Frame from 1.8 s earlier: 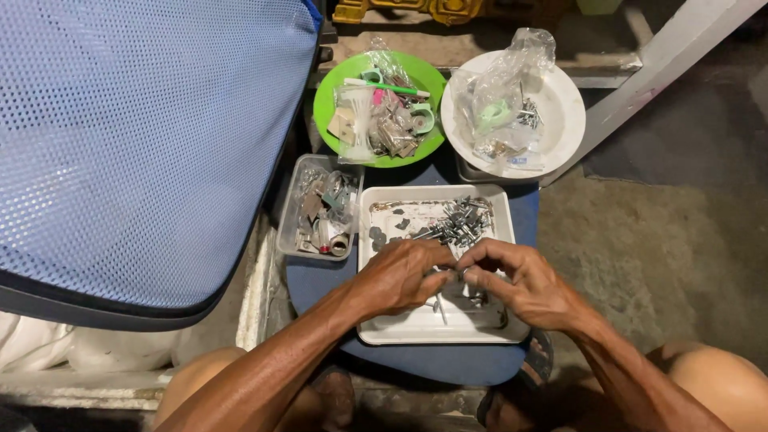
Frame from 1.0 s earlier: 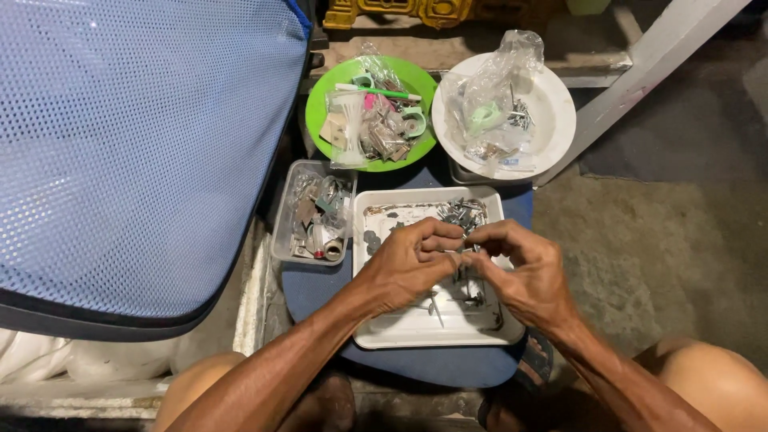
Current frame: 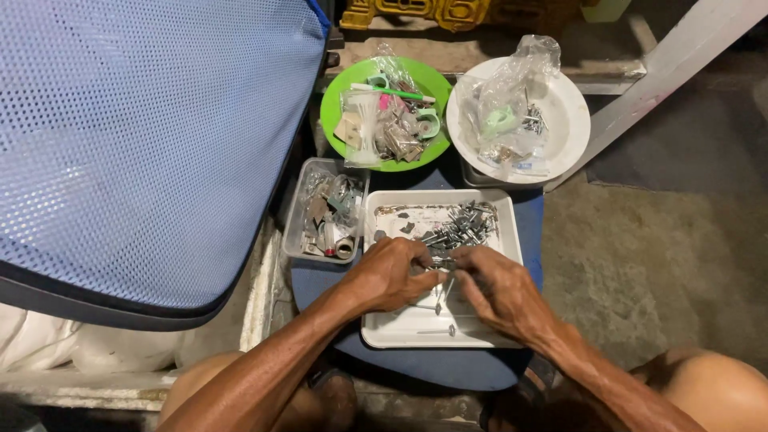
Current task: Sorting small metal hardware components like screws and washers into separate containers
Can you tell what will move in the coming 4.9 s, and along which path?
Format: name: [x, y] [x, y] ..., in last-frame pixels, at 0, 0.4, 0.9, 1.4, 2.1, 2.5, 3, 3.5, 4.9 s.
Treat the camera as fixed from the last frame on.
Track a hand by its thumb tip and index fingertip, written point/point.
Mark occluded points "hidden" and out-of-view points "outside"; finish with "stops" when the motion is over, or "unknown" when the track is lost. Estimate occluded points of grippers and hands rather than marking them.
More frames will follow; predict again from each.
silver roofing nail: [446, 269] [464, 260] [473, 257] [468, 262] [476, 286] hidden hidden hidden hidden
silver roofing nail: hidden hidden hidden hidden hidden [476, 258] [471, 263] [474, 283] hidden
left hand: [438, 280]/[430, 273] [446, 265]/[451, 272] [458, 269]/[461, 273] [444, 262]/[446, 259] [442, 270]/[461, 258] [458, 264]/[454, 280] [460, 267]/[464, 278] [455, 282]/[445, 272] [448, 266]/[442, 275]
right hand: [465, 279]/[459, 273] [479, 266]/[475, 254] [482, 259]/[480, 256] [476, 265]/[478, 259] [485, 290]/[477, 284] [490, 256]/[480, 243] [477, 261]/[475, 256] [486, 287]/[486, 281] [473, 265]/[468, 253]

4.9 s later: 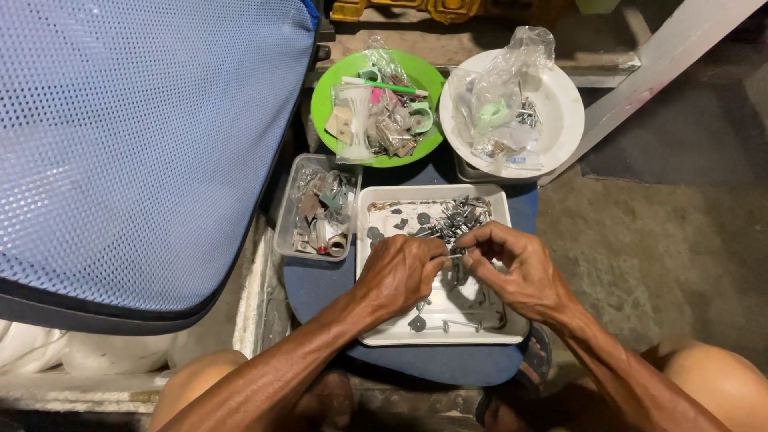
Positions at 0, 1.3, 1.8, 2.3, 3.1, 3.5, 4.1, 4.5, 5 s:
silver roofing nail: [456, 256] [453, 294] hidden hidden hidden hidden hidden hidden hidden
silver roofing nail: hidden hidden hidden [466, 250] [472, 259] [480, 265] hidden hidden hidden
left hand: [441, 262]/[435, 271] [421, 263]/[418, 250] [437, 261]/[433, 262] [461, 271]/[463, 258] [471, 262]/[465, 254] [443, 267]/[434, 259] [438, 263]/[440, 255] [439, 262]/[444, 266] [447, 267]/[447, 273]
right hand: [466, 261]/[461, 249] [466, 285]/[464, 282] [467, 265]/[463, 256] [476, 240]/[483, 246] [471, 268]/[479, 250] [485, 270]/[491, 266] [473, 272]/[470, 260] [469, 264]/[463, 249] [463, 271]/[466, 257]

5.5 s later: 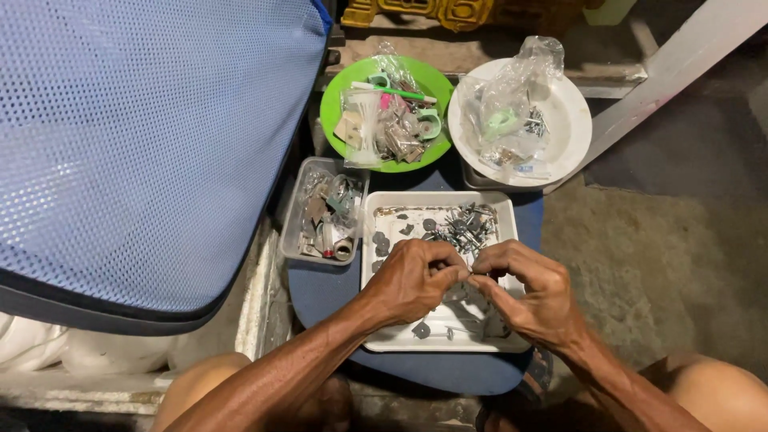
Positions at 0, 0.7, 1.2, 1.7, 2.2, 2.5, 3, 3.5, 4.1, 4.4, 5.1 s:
silver roofing nail: [469, 272] [469, 289] hidden hidden hidden hidden hidden hidden hidden hidden hidden
silver roofing nail: hidden hidden hidden [476, 263] [472, 262] [471, 280] [473, 287] [482, 266] [470, 271] [476, 263] [480, 283]
left hand: [458, 270]/[462, 277] [457, 293]/[447, 301] [443, 308]/[428, 296] [448, 275]/[462, 252] [450, 266]/[455, 269] [452, 284]/[448, 289] [455, 290]/[459, 292] [458, 265]/[461, 270] [461, 273]/[457, 278] [468, 267]/[465, 271] [483, 290]/[479, 289]
right hand: [469, 277]/[475, 274] [481, 300]/[480, 297] [485, 286]/[481, 280] [485, 268]/[474, 261] [484, 270]/[479, 256] [482, 288]/[476, 279] [482, 291]/[480, 289] [495, 269]/[493, 248] [475, 275]/[473, 272] [480, 270]/[479, 259] [480, 289]/[484, 280]

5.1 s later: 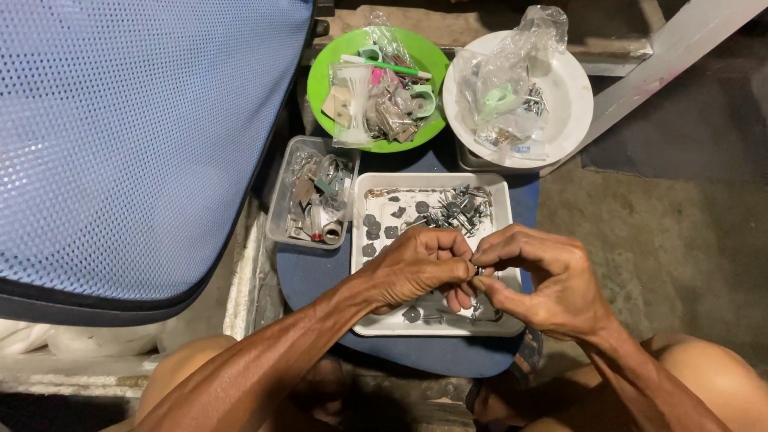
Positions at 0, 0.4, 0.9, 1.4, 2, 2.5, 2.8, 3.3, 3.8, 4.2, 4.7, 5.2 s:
silver roofing nail: [475, 269] [476, 270] [450, 285] hidden hidden hidden hidden hidden hidden hidden hidden hidden
silver roofing nail: hidden hidden hidden [455, 239] [470, 238] [463, 241] [466, 227] [479, 262] hidden hidden hidden hidden
left hand: [478, 276]/[474, 274] [461, 271]/[450, 278] [419, 244]/[424, 249] [438, 223]/[436, 213] [471, 240]/[466, 231] [462, 237]/[457, 245] [460, 241]/[452, 243] [429, 268]/[423, 257] [431, 240]/[431, 236] [444, 236]/[450, 238] [450, 241]/[450, 250] [475, 242]/[473, 221]
right hand: [475, 276]/[480, 267] [491, 270]/[485, 268] [469, 279]/[468, 276] [462, 250]/[460, 249] [468, 244]/[467, 250] [464, 241]/[469, 241] [478, 231]/[474, 218] [496, 244]/[485, 243] [472, 241]/[475, 229] [490, 246]/[489, 224] [492, 231]/[488, 220] [478, 249]/[480, 241]

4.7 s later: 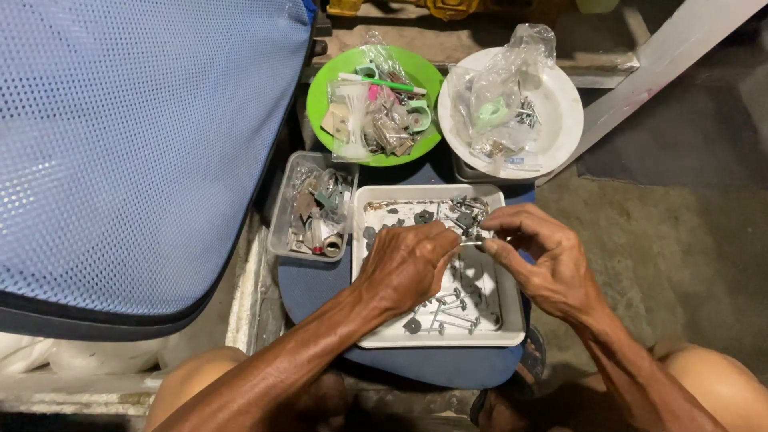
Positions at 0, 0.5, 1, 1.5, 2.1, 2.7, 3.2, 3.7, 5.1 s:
silver roofing nail: [473, 242] [477, 254] [465, 274] hidden hidden hidden hidden hidden hidden
silver roofing nail: hidden hidden hidden hidden [474, 242] [463, 261] [459, 273] hidden hidden
left hand: [446, 250]/[446, 259] [470, 251]/[468, 231] [444, 276]/[431, 275] [426, 237]/[425, 240] [449, 248]/[452, 248] [449, 274]/[455, 266] [428, 273]/[414, 279] [435, 259]/[420, 264] [417, 265]/[414, 265]
right hand: [486, 240]/[482, 229] [474, 258]/[475, 250] [483, 273]/[486, 275] [477, 242]/[476, 231] [485, 246]/[489, 237] [472, 262]/[473, 256] [476, 279]/[480, 276] [471, 233]/[477, 225] [463, 255]/[463, 238]

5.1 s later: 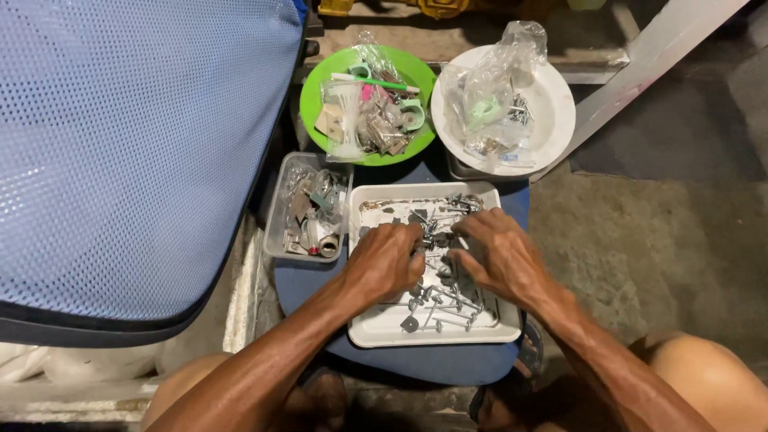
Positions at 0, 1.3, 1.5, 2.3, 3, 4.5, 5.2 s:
silver roofing nail: [462, 242] [463, 254] [453, 260] hidden hidden hidden hidden
silver roofing nail: hidden hidden hidden hidden [456, 254] [460, 219] [463, 240]
left hand: [414, 264]/[411, 263] [466, 262]/[460, 252] [430, 269]/[424, 265] [427, 228]/[433, 212] [435, 257]/[438, 262] [452, 232]/[448, 221] [455, 255]/[442, 257]
right hand: [459, 254]/[459, 236] [464, 257]/[465, 260] [476, 261]/[479, 259] [465, 236]/[469, 225] [469, 256]/[467, 254] [473, 212]/[467, 200] [479, 237]/[478, 226]

